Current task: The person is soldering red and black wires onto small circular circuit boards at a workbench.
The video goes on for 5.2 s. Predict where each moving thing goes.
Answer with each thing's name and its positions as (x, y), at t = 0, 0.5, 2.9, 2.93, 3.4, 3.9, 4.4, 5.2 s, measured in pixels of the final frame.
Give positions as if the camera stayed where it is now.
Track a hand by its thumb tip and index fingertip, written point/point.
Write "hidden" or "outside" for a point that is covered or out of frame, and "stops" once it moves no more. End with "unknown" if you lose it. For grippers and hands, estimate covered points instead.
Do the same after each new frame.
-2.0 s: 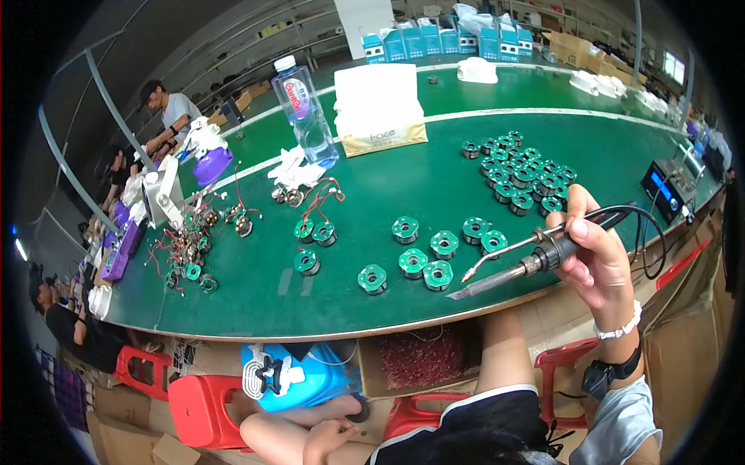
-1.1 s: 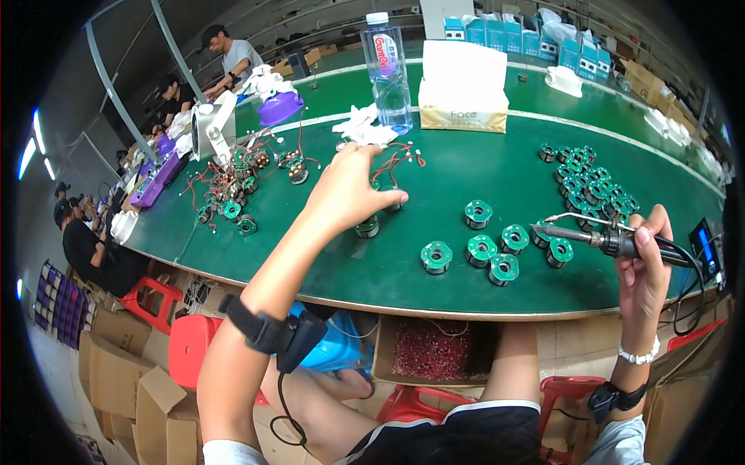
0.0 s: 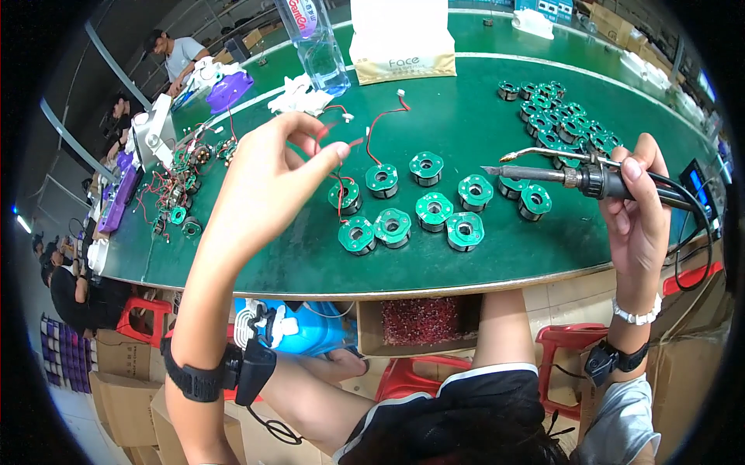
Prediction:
black soldering iron: (594, 181) (588, 195) (449, 241) (448, 241) (454, 245) (452, 243) (449, 244) (561, 209)
red and black wire: (339, 174) (352, 142) (344, 231) (343, 231) (340, 231) (336, 231) (333, 231) (307, 177)
left hand: (337, 153)/(319, 140) (319, 206)/(339, 178) (317, 230)/(324, 218) (316, 230)/(323, 218) (310, 231)/(317, 220) unknown
right hand: (628, 157)/(637, 172) (622, 169)/(633, 182) (473, 212)/(507, 233) (475, 211)/(508, 233) (480, 212)/(514, 234) (479, 209)/(511, 231) (475, 212)/(508, 235) (607, 185)/(615, 210)

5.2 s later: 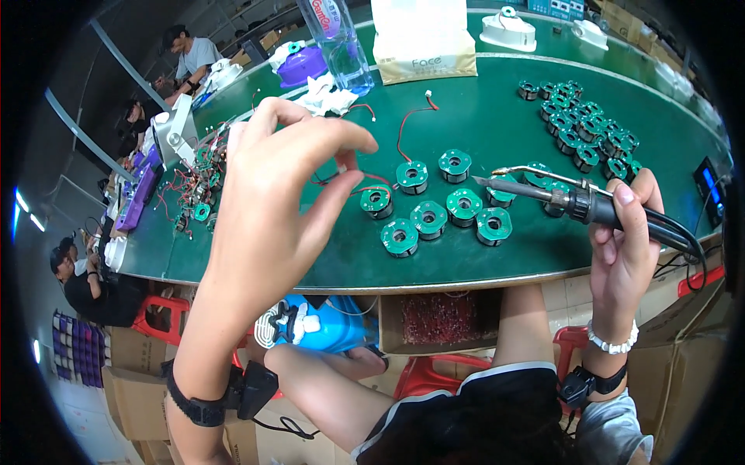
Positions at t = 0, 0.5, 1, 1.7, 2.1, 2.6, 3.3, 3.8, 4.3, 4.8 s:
black soldering iron: (582, 205) (615, 226) (633, 218) (623, 214) (609, 207) (602, 183) (594, 203) (566, 209) (561, 208) (559, 207)
round green circuit board: (376, 201) (376, 201) (376, 201) (376, 201) (389, 198) (386, 195) (492, 187) stops
red and black wire: (340, 174) (409, 168) (435, 367) hidden hidden hidden hidden hidden hidden hidden
red and black wire: (375, 180) (375, 180) (375, 180) (382, 204) (364, 196) (378, 153) (462, 165) (458, 177) stops
left hand: (336, 174)/(355, 146) (401, 166)/(400, 143) (422, 372)/(423, 364) (371, 163)/(361, 207) (345, 196)/(349, 197) (373, 145)/(365, 149) (446, 156)/(440, 154) (434, 178)/(427, 176) stops
right hand: (625, 181)/(632, 205) (655, 206)/(659, 226) (670, 205)/(671, 231) (659, 196)/(663, 219) (643, 185)/(651, 204) (638, 164)/(645, 192) (632, 178)/(642, 203) (600, 187)/(618, 206) (595, 186)/(615, 210) (592, 186)/(613, 208)

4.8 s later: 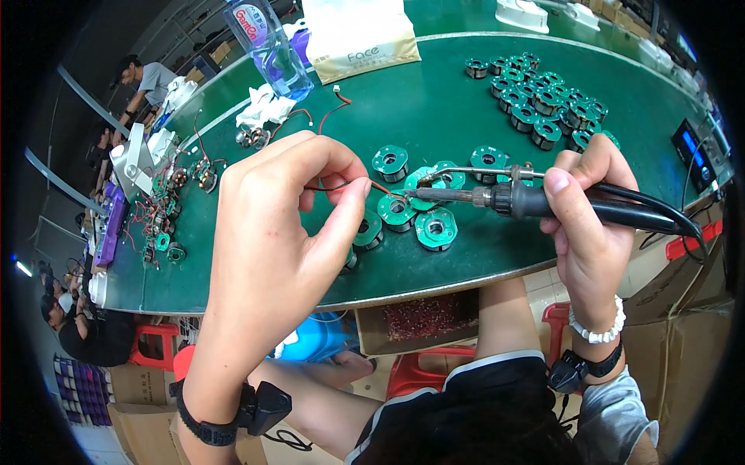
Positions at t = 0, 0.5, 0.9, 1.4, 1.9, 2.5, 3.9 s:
black soldering iron: (510, 199) (512, 202) (510, 203) (566, 188) (598, 191) (596, 180) (548, 152)
round green circuit board: (351, 182) (351, 182) (351, 182) (351, 182) (351, 182) (351, 182) (414, 162)
red and black wire: (372, 184) (370, 187) (374, 190) (388, 228) hidden hidden hidden
red and black wire: (327, 114) (327, 114) (327, 114) (327, 114) (327, 114) (341, 97) (380, 135)
left hand: (350, 187)/(342, 184) (355, 187)/(342, 188) (355, 187)/(346, 188) (357, 233)/(352, 232) (423, 354)/(419, 345) (315, 156)/(336, 134) (356, 134)/(356, 128)
right hand: (549, 170)/(579, 193) (556, 171)/(587, 196) (550, 173)/(582, 196) (608, 160)/(625, 185) (638, 165)/(647, 198) (638, 163)/(645, 190) (583, 119)/(602, 148)

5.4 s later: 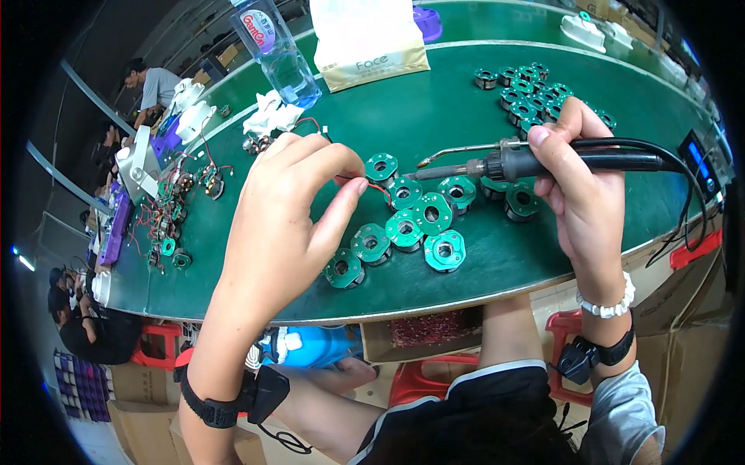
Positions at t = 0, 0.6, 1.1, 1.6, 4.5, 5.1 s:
black soldering iron: (510, 163) (483, 178) (477, 175) (474, 177) (470, 181) (500, 177)
red and black wire: (371, 184) (361, 191) (360, 192) (360, 195) hidden (333, 216)
left hand: (347, 184)/(343, 177) (339, 196)/(332, 188) (336, 197)/(329, 190) (333, 201)/(326, 197) unknown
right hand: (533, 130)/(560, 156) (505, 138)/(536, 160) (498, 137)/(529, 158) (498, 140)/(529, 158) (493, 149)/(525, 165) (476, 167)/(510, 178)

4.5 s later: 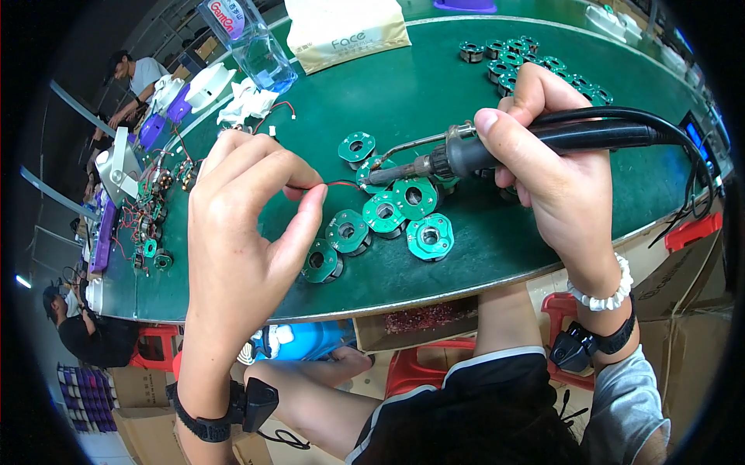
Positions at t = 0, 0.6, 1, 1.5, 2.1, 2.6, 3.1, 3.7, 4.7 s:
black soldering iron: (459, 157) (493, 150) (514, 143) (472, 150) (459, 162) (458, 161) (459, 161) (485, 136) (566, 109)
red and black wire: hidden (308, 202) (327, 187) (327, 180) (328, 181) (328, 180) (329, 180) (319, 224) hidden
right hand: (484, 119)/(521, 137) (465, 139)/(505, 152) (470, 131)/(509, 147) (496, 111)/(533, 132) (486, 118)/(522, 141) (482, 119)/(521, 140) (484, 120)/(522, 141) (523, 94)/(555, 128) (603, 92)/(615, 131)

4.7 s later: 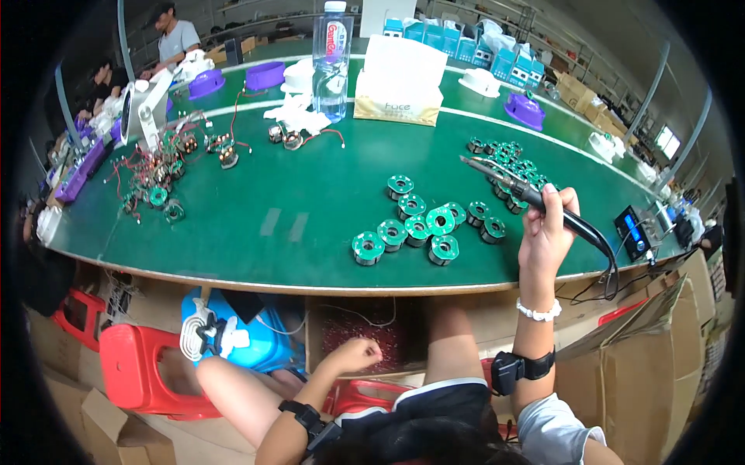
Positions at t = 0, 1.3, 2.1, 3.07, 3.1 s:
black soldering iron: (526, 193) (565, 241) (567, 247) stops
round green circuit board: (368, 246) (368, 246) (419, 242) hidden hidden
round green circuit board: (440, 221) (440, 221) (469, 230) hidden hidden
round green circuit board: (391, 234) (391, 234) (420, 218) hidden hidden
round green circuit board: (417, 229) (417, 229) (447, 219) hidden hidden
left hand: (378, 358)/(375, 355) (379, 300)/(307, 205) (448, 278)/(374, 183) (528, 213)/(473, 146) (528, 212)/(474, 146)
right hand: (550, 185)/(553, 208) (591, 241)/(585, 257) (590, 243)/(587, 260) stops

